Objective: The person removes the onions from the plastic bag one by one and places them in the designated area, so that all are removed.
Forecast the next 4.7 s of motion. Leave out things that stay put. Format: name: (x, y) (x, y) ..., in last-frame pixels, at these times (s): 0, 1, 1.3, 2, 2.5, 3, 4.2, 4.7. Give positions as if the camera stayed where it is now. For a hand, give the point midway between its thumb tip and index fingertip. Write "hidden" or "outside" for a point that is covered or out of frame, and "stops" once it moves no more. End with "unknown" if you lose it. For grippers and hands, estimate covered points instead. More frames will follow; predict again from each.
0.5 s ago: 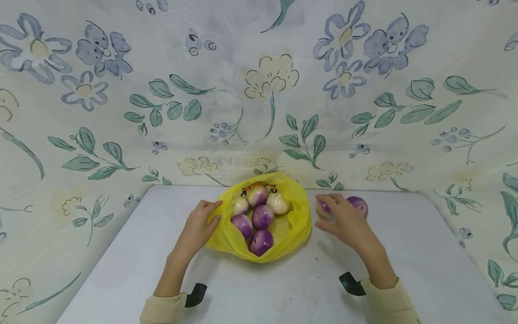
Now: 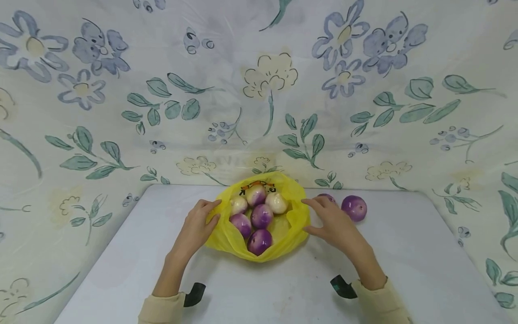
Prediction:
right hand: (289, 214) (269, 219) (261, 221) (248, 227) (244, 233) (241, 239) (243, 245) (243, 244)

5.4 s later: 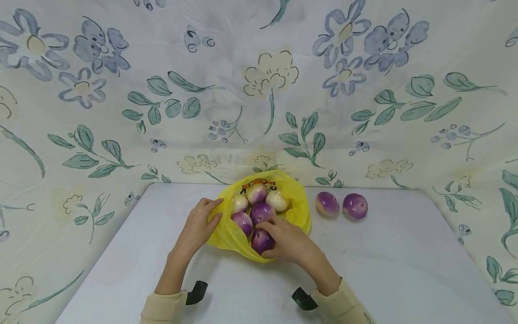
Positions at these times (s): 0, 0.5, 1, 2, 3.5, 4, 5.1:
dark purple onion: (262, 240) (267, 236) (275, 229) (297, 214) (350, 206) (364, 204) (378, 204)
right hand: (247, 239) (251, 233) (259, 227) (280, 215) (332, 207) (345, 203) (360, 203)

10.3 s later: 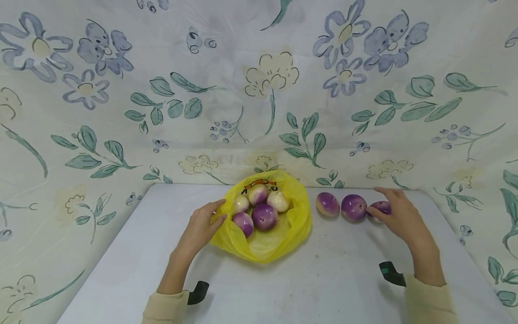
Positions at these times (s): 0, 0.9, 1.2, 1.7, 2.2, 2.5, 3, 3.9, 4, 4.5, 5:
right hand: (355, 198) (332, 202) (329, 204) (323, 206) (321, 208) (318, 210) (311, 213) (300, 217) (299, 218) (289, 218) (277, 213)

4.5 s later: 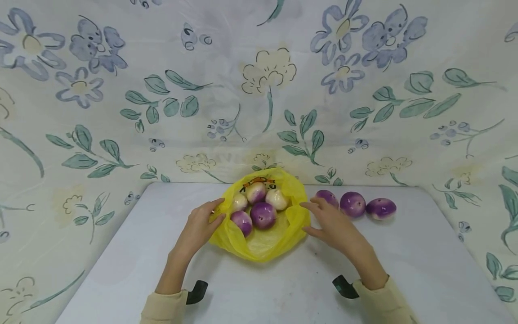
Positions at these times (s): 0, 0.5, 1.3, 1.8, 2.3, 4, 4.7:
right hand: (288, 216) (275, 212) (252, 210) (247, 212) (242, 210) (246, 218) (247, 218)

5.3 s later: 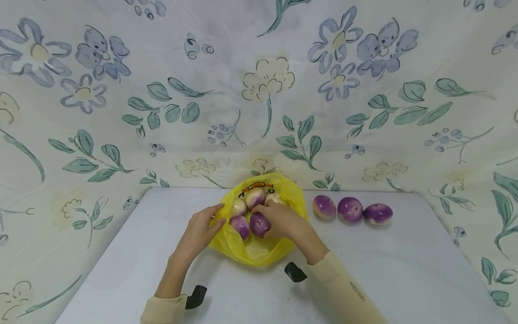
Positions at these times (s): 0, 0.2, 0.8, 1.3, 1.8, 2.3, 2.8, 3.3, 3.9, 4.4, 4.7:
round purple onion: (261, 224) (262, 224) (269, 223) (277, 223) (295, 222) (316, 218) (332, 216) (343, 217) (356, 214) (373, 212) (384, 209)
right hand: (246, 223) (246, 223) (254, 223) (262, 223) (278, 221) (299, 218) (316, 217) (326, 217) (338, 215) (354, 211) (366, 209)

